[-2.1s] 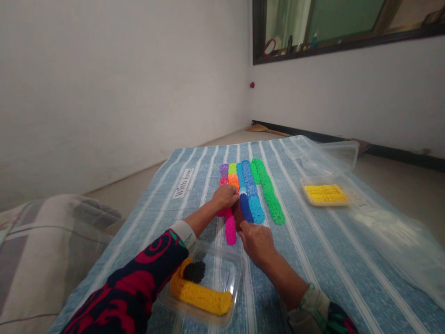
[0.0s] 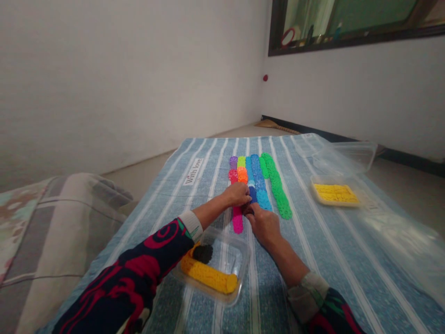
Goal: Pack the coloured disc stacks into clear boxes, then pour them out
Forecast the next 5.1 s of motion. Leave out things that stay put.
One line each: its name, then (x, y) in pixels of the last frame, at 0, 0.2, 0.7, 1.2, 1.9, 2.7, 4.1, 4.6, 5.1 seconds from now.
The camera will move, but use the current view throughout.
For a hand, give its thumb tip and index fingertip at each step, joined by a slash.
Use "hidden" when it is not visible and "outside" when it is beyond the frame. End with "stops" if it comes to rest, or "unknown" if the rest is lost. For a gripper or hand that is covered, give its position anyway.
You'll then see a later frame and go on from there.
brown disc stack: (246, 208) (248, 208) (246, 208) (244, 206) (228, 244) (233, 249) (230, 253) (212, 232) (212, 232)
left hand: (250, 199)/(246, 201) (251, 200)/(247, 201) (249, 198)/(247, 200) (243, 197)/(242, 199) (218, 243)/(219, 245) (220, 247)/(222, 248) (203, 262)/(217, 263) (192, 247)/(193, 243) (191, 235)/(192, 242)
right hand: (249, 215)/(251, 209) (250, 214)/(250, 209) (250, 213)/(249, 208) (248, 213)/(245, 210) (231, 262)/(224, 260) (238, 261)/(234, 258) (243, 247)/(239, 246) (253, 251)/(254, 236) (241, 244)/(243, 230)

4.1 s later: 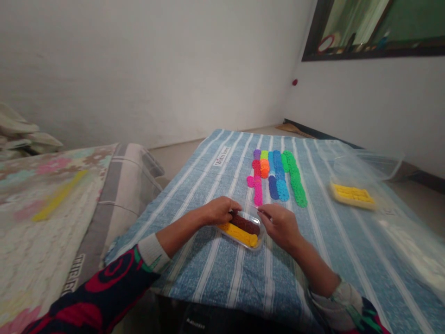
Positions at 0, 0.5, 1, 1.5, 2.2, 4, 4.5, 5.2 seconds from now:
brown disc stack: (245, 225) (231, 205) (231, 205) (231, 205) (231, 205) (231, 205) (234, 208) (234, 209)
clear plastic box with yellow and black discs: (243, 228) (239, 224) (238, 217) (228, 202) (228, 194) (229, 191) stops
left hand: (228, 219)/(238, 223) (220, 207)/(219, 206) (219, 199)/(219, 205) (217, 185)/(213, 191) (222, 178)/(220, 183) unknown
right hand: (261, 214)/(257, 214) (271, 217)/(271, 208) (261, 210)/(261, 204) (246, 205)/(249, 198) (260, 204)/(259, 209) (257, 210)/(255, 212) stops

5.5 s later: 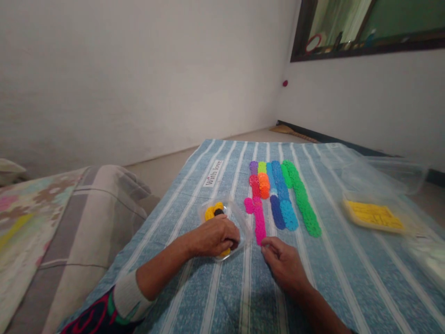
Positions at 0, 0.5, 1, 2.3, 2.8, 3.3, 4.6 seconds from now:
brown disc stack: (234, 244) (234, 243) (234, 242) (228, 232) stops
left hand: (231, 246)/(232, 253) (233, 246)/(231, 251) (232, 245)/(230, 249) (222, 214)/(224, 220) (218, 214)/(226, 217) (219, 212)/(225, 216) (211, 201)/(219, 200)

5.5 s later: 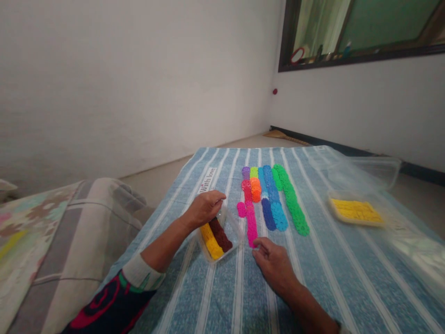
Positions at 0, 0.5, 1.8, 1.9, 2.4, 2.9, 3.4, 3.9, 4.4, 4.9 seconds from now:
left hand: (220, 202)/(227, 201) (237, 206)/(240, 202) (243, 205)/(247, 206) (243, 204)/(247, 206) (244, 205)/(248, 207) (252, 203)/(247, 203) (254, 205)/(249, 202) (252, 205)/(250, 204) (253, 208)/(252, 208) (253, 211)/(255, 213)
right hand: (256, 251)/(252, 248) (256, 252)/(252, 248) (256, 245)/(254, 240) (256, 246)/(254, 240) (255, 246)/(254, 239) (255, 246)/(253, 240) (254, 244)/(250, 235) (254, 243)/(250, 239) (254, 243)/(251, 237) (255, 241)/(255, 235)

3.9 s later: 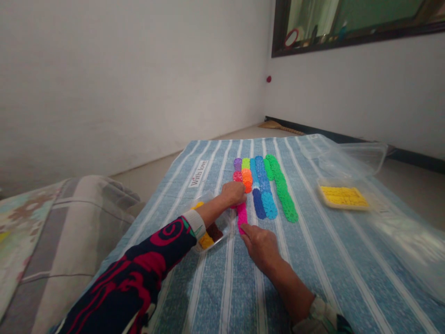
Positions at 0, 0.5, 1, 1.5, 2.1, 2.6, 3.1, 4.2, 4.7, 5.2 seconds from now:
pink disc stack: (242, 215) (242, 217) (243, 218) (244, 219) (243, 218) (242, 216) (237, 214) (234, 210) stops
left hand: (242, 197)/(241, 196) (243, 200)/(243, 200) (243, 203)/(245, 205) (244, 205)/(245, 208) (240, 210)/(245, 213) (235, 212)/(243, 210) (233, 205)/(236, 204) (232, 201)/(233, 196) (233, 200)/(231, 199) (232, 201)/(232, 201)
right hand: (244, 233)/(241, 229) (244, 233)/(242, 228) (245, 231)/(245, 225) (246, 229)/(248, 221) (246, 225)/(249, 216) (244, 225)/(245, 209) (239, 222)/(236, 205) (237, 224)/(234, 207) (236, 225)/(234, 206) (237, 223)/(235, 211)

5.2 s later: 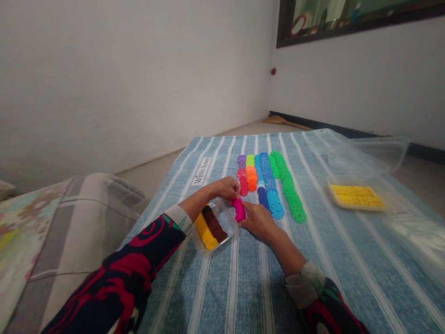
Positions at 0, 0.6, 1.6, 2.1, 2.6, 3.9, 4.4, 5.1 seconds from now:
pink disc stack: (239, 210) (241, 212) (240, 213) (240, 213) (241, 210) (226, 223) stops
left hand: (236, 199)/(237, 199) (242, 200)/(242, 203) (241, 205)/(242, 206) (242, 207)/(245, 206) (241, 203)/(244, 204) (224, 214)/(223, 215) (220, 212)/(220, 212) (217, 211)/(219, 208)
right hand: (241, 222)/(239, 210) (242, 222)/(242, 210) (243, 220)/(243, 207) (241, 219)/(242, 206) (242, 217)/(240, 201) (229, 222)/(226, 210) (232, 225)/(225, 212) (231, 231)/(233, 233)

